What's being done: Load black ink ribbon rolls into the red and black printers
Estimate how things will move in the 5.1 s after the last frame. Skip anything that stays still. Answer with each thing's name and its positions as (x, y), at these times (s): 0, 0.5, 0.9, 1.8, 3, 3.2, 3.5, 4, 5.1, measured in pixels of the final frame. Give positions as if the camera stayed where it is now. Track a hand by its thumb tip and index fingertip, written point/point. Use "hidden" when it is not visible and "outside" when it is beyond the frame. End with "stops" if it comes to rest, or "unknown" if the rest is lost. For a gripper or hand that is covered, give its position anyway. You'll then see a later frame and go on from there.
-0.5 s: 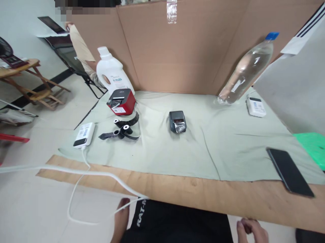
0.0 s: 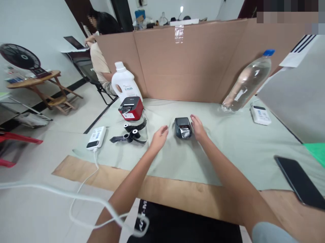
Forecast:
left hand: (167, 132)/(169, 129) (173, 129)/(176, 126) (172, 128)/(173, 131) (172, 130)/(172, 132) (172, 129)/(173, 131) (171, 131)/(174, 129) stops

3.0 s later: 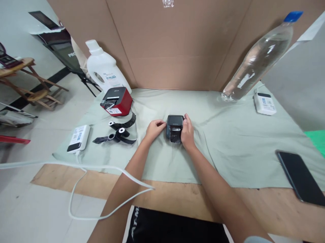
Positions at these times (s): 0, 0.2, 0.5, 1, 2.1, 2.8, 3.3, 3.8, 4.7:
left hand: (165, 124)/(166, 126) (164, 126)/(167, 124) (163, 128)/(168, 123) (162, 130)/(170, 127) (163, 128)/(169, 125) (164, 127)/(168, 122) (163, 127)/(170, 120) (165, 120)/(170, 110) (175, 123)/(176, 119)

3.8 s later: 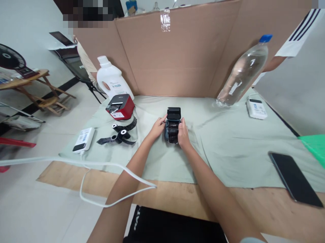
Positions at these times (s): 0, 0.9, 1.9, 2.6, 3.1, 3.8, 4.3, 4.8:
black ink ribbon roll: hidden (174, 124) (142, 131) stops
black ink ribbon roll: (124, 134) (124, 134) (124, 134) (124, 134) (139, 132) (168, 122) (172, 121) (172, 121)
left hand: (164, 124)/(168, 114) (172, 126)/(174, 123) (146, 131)/(140, 131) (115, 133)/(118, 129) (143, 130)/(145, 123) (175, 136)/(169, 124) (173, 136)/(170, 125) (173, 136)/(171, 128)
right hand: (181, 123)/(181, 117) (185, 121)/(184, 117) (185, 121)/(184, 118) (184, 121)/(183, 118) (172, 123)/(170, 121) (172, 122)/(171, 118) (177, 120)/(172, 117) (178, 120)/(173, 117)

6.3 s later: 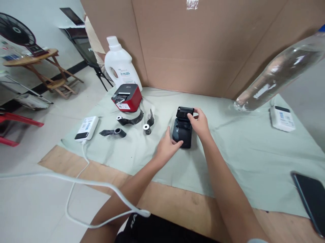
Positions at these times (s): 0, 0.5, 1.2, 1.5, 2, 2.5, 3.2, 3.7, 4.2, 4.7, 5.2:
red and black printer: (127, 98) (127, 98) (127, 98) (127, 98) (127, 98) (127, 98) (127, 98) (127, 98) (125, 97) (147, 89) (186, 125)
small black printer: (183, 128) (182, 135) (182, 135) (181, 136) (181, 134) (181, 133) (253, 131) (258, 131) stops
left hand: (182, 142)/(168, 127) (183, 150)/(185, 143) (182, 151)/(181, 150) (182, 152)/(181, 150) (182, 152)/(182, 151) (181, 152)/(186, 151) (180, 154)/(188, 154) (107, 103)/(109, 97) (115, 96)/(117, 100) (137, 99)/(142, 96) (172, 129)/(174, 122)
right hand: (189, 114)/(190, 109) (187, 121)/(186, 117) (183, 126)/(185, 119) (184, 126)/(185, 118) (184, 126)/(186, 119) (172, 132)/(181, 121) (246, 124)/(260, 117) (152, 108)/(154, 98) (129, 109)/(135, 98) (142, 106)/(157, 83) (181, 140)/(195, 124)

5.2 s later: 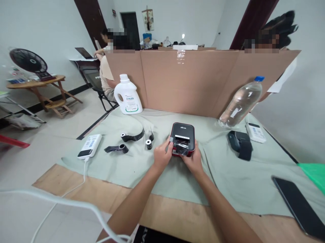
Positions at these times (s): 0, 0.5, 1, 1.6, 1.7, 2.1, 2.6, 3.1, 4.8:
left hand: (171, 143)/(172, 137) (169, 145)/(170, 138) (170, 145)/(172, 142) (170, 145)/(173, 140) (170, 145)/(173, 139) (169, 143)/(174, 139) (169, 145)/(174, 142) (169, 145)/(173, 143) unknown
right hand: (179, 151)/(190, 137) (178, 153)/(190, 137) (178, 153)/(192, 137) (179, 153)/(192, 138) (179, 154)/(192, 138) (179, 153)/(192, 138) (179, 153)/(193, 135) (191, 126)/(191, 119) (133, 118)/(132, 114)

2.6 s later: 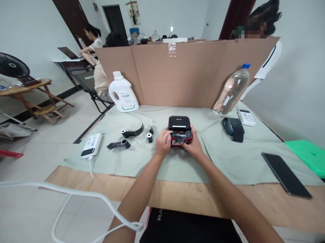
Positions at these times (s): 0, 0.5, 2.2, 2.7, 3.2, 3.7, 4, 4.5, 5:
red and black printer: (180, 132) (179, 130) hidden (181, 126) stops
black ink ribbon roll: hidden hidden (134, 111) (128, 122) (131, 122) stops
black ink ribbon roll: (124, 133) (124, 133) (124, 133) (124, 133) (131, 117) (183, 123) (179, 125) (177, 127) (178, 129)
right hand: (179, 141)/(190, 124) (188, 116)/(188, 110) (131, 114)/(130, 110) (124, 122)/(126, 117) (133, 120)/(134, 115) (187, 124)/(187, 122) (182, 125)/(181, 123) (182, 128)/(180, 126) (188, 109)/(188, 107)

